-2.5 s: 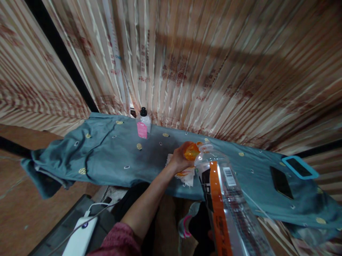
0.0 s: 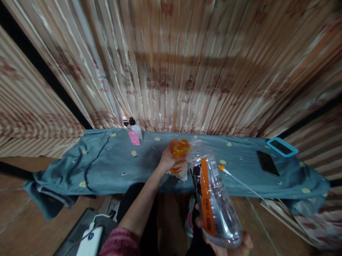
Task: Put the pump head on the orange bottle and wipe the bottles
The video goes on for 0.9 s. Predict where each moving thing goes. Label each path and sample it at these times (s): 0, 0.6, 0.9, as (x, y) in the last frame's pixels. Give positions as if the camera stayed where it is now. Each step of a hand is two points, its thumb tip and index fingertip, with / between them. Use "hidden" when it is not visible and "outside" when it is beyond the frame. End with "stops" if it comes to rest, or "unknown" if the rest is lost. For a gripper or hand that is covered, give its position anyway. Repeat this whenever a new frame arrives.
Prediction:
large clear plastic bottle with orange and black label: (213, 196) (179, 183) (157, 175)
left hand: (186, 158)/(178, 140) (170, 189)/(173, 170) (158, 173)/(158, 166)
right hand: (250, 231)/(216, 196) (202, 221)/(188, 188) (164, 216)/(168, 179)

